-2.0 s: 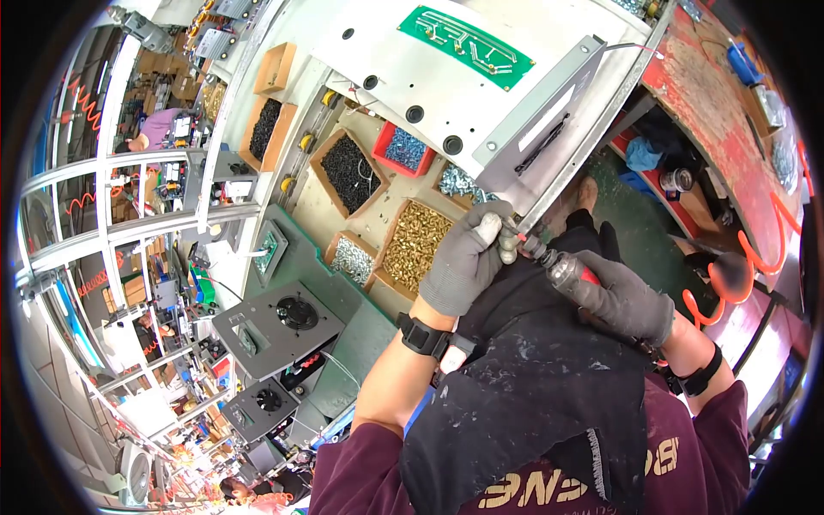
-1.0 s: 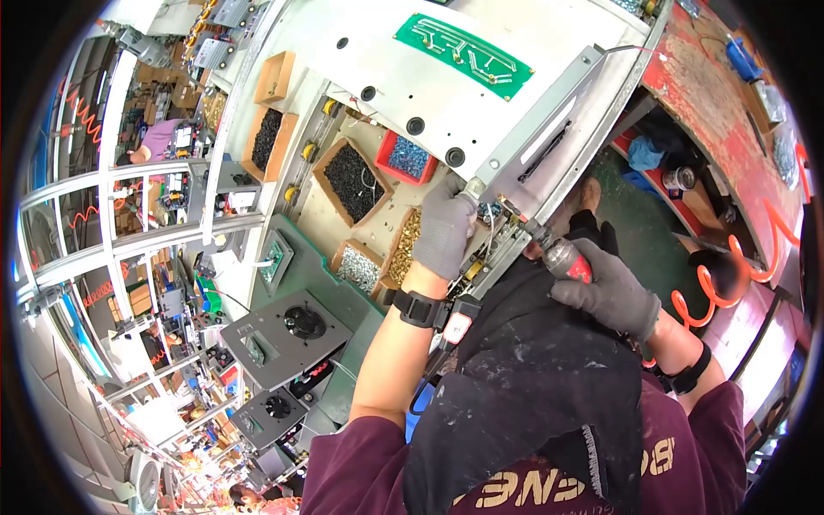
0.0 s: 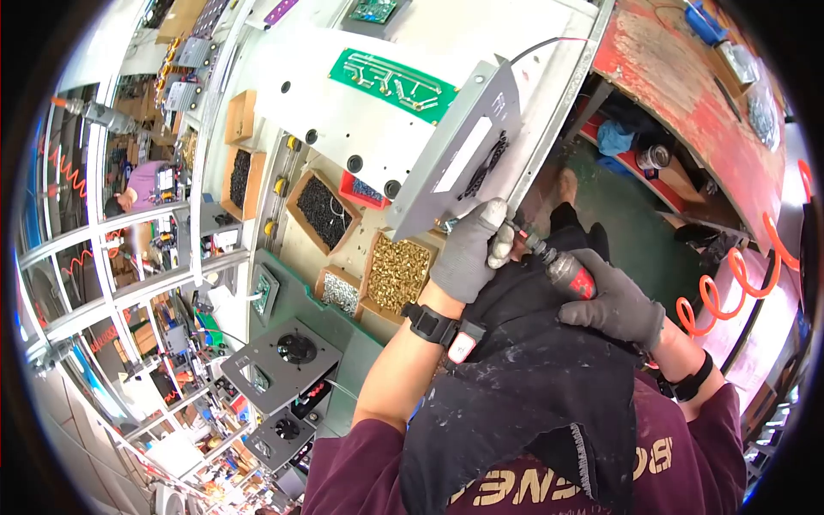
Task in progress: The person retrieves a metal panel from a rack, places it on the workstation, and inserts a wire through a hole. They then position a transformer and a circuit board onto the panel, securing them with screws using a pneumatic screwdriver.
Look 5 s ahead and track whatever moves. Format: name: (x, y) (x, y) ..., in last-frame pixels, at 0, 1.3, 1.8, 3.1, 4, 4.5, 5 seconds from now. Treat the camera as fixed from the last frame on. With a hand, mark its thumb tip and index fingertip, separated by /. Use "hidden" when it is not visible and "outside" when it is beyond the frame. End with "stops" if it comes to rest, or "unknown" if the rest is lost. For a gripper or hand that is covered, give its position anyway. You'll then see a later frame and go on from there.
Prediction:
red pneumatic screwdriver: (573, 276) (597, 168) (593, 153) hidden hidden outside (192, 30)
metal panel assembly with green circuit board: (393, 116) (367, 113) (366, 110) (404, 64) stops
left hand: (493, 202)/(509, 218) (472, 104)/(478, 82) (480, 102)/(481, 81) (394, 156)/(385, 145) (373, 174)/(376, 171) (317, 188)/(318, 179) (272, 87)/(305, 82)
right hand: (560, 319)/(569, 263) (589, 201)/(588, 167) (583, 183)/(590, 145) (660, 73)/(665, 82) outside unknown

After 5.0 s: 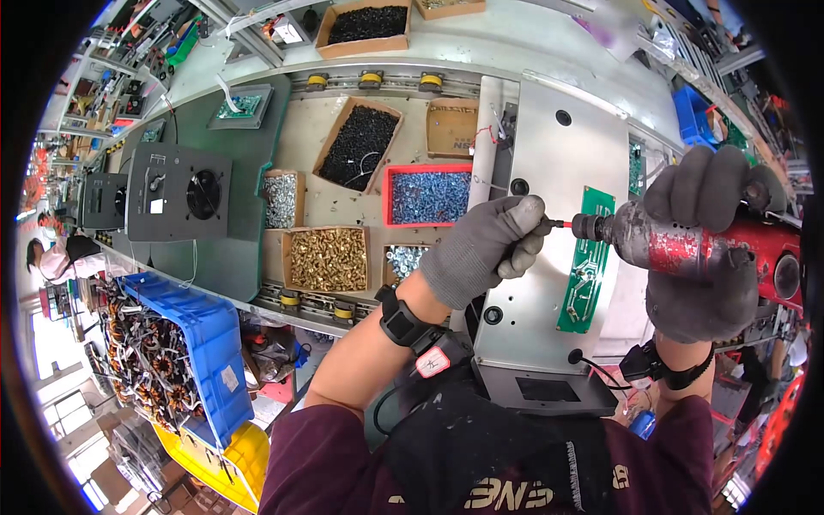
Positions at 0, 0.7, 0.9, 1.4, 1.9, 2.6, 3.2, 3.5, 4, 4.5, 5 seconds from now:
red pneumatic screwdriver: (695, 250) (637, 238) (625, 236) (608, 250) (652, 256) (633, 321) (586, 361) (606, 363) (603, 362) (586, 383) (580, 390)
left hand: (535, 194)/(537, 236) (480, 223)/(485, 229) (465, 222)/(480, 218) (485, 213)/(490, 231) (540, 257)/(532, 223) (533, 278)/(540, 241) (483, 276)/(488, 270) (498, 273)/(504, 285) (519, 301)/(516, 281) (519, 297)/(514, 276) (523, 292)/(514, 281)
right hand: (735, 276)/(742, 199) (621, 238)/(636, 185) (597, 236)/(614, 189) (563, 243)/(583, 215) (672, 282)/(683, 190) (628, 346)/(658, 266) (597, 370)/(600, 310) (643, 391)/(655, 324) (615, 370)/(625, 295) (597, 389)/(618, 322) (584, 393)/(610, 337)

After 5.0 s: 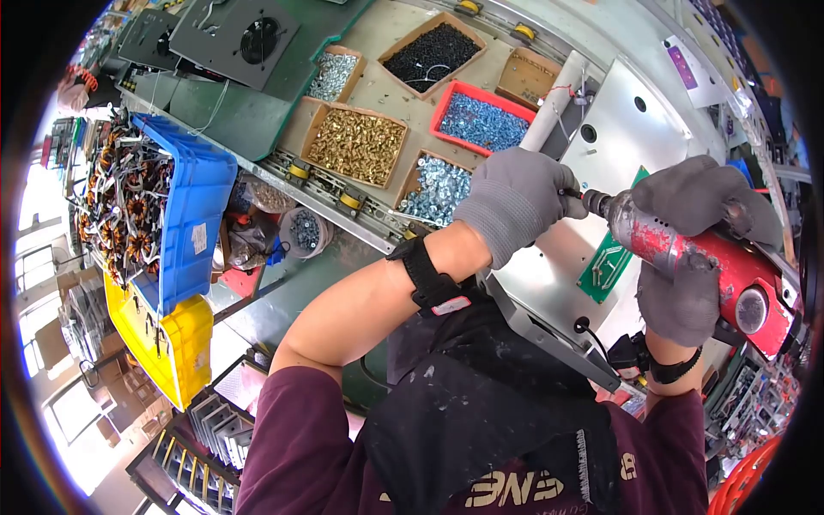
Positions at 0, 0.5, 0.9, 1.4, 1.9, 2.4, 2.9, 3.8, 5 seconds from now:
red pneumatic screwdriver: (689, 257) (689, 255) (683, 255) (628, 269) (622, 294) (684, 382) hidden hidden hidden
metal panel assembly with green circuit board: (590, 221) (590, 221) (590, 221) (590, 221) (590, 221) (590, 221) (590, 221) (590, 221) (604, 232)
red and black wire with white connector: (564, 89) (564, 89) (564, 89) (564, 89) (564, 89) (564, 89) (564, 89) (564, 89) (591, 121)
white wire with ring terminal: hidden hidden hidden hidden (483, 224) (500, 211) (527, 179) (556, 203) (557, 251)
left hand: (579, 212)/(569, 202) (559, 205)/(569, 198) (542, 214)/(548, 167) (501, 197)/(495, 166) (477, 205)/(478, 198) (482, 213)/(489, 194) (513, 151)/(525, 149) (547, 201)/(548, 196) (596, 103)/(605, 99)
right hand: (694, 261)/(726, 189) (694, 258)/(722, 190) (680, 256)/(707, 198) (585, 265)/(618, 229) (587, 311)/(614, 272) (668, 366)/(677, 362) (583, 398)/(596, 406) (609, 223)/(607, 187) (649, 209)/(651, 230)

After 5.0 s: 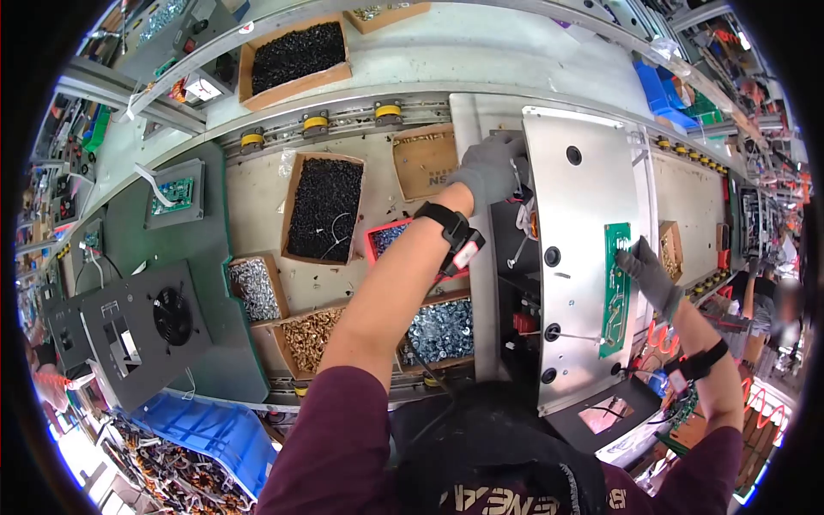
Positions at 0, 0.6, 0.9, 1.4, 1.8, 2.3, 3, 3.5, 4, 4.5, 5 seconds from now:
metal panel assembly with green circuit board: (582, 277) (595, 289) (599, 291) (594, 286) (595, 280) (594, 278) (590, 275) (591, 274) (591, 273) (592, 270) (588, 281)
red and black wire with white connector: (519, 187) (487, 154) (520, 143) (497, 234) hidden hidden hidden hidden hidden hidden hidden
left hand: (516, 171)/(520, 152) (488, 189)/(480, 189) (514, 127)/(522, 142) (512, 207)/(513, 195) (549, 252)/(561, 256) (554, 262)/(570, 250) (545, 266)/(565, 254) (564, 259)/(584, 248) (554, 251)/(570, 243) (561, 251)/(573, 254) (539, 298)/(554, 274)
right hand: (618, 255)/(624, 258) (629, 282)/(625, 245) (627, 282)/(626, 243) (616, 288)/(617, 243) (580, 283)/(590, 251) (582, 266)/(593, 244) (585, 259)/(593, 239) (586, 256)/(594, 236) (570, 271)/(577, 245) (558, 277)/(571, 255) (554, 296)/(566, 271)

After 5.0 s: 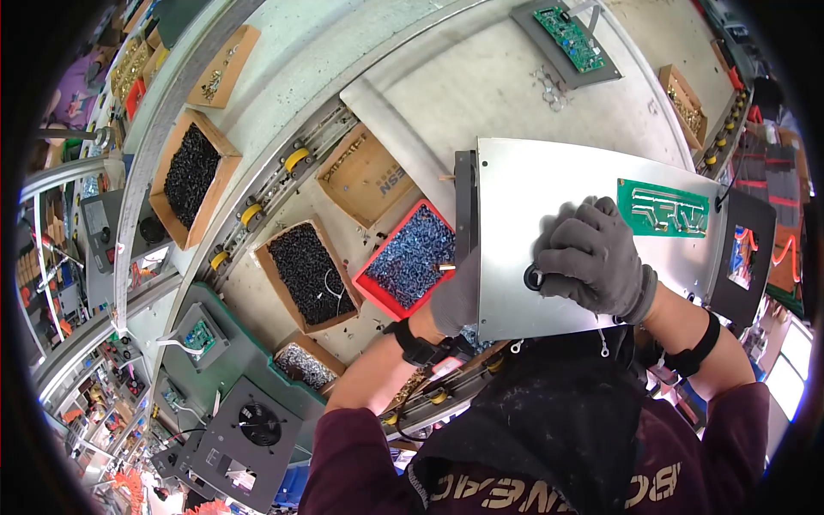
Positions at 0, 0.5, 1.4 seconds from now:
left hand: (534, 296)/(544, 253) (542, 312)/(554, 269) (523, 277)/(535, 256)

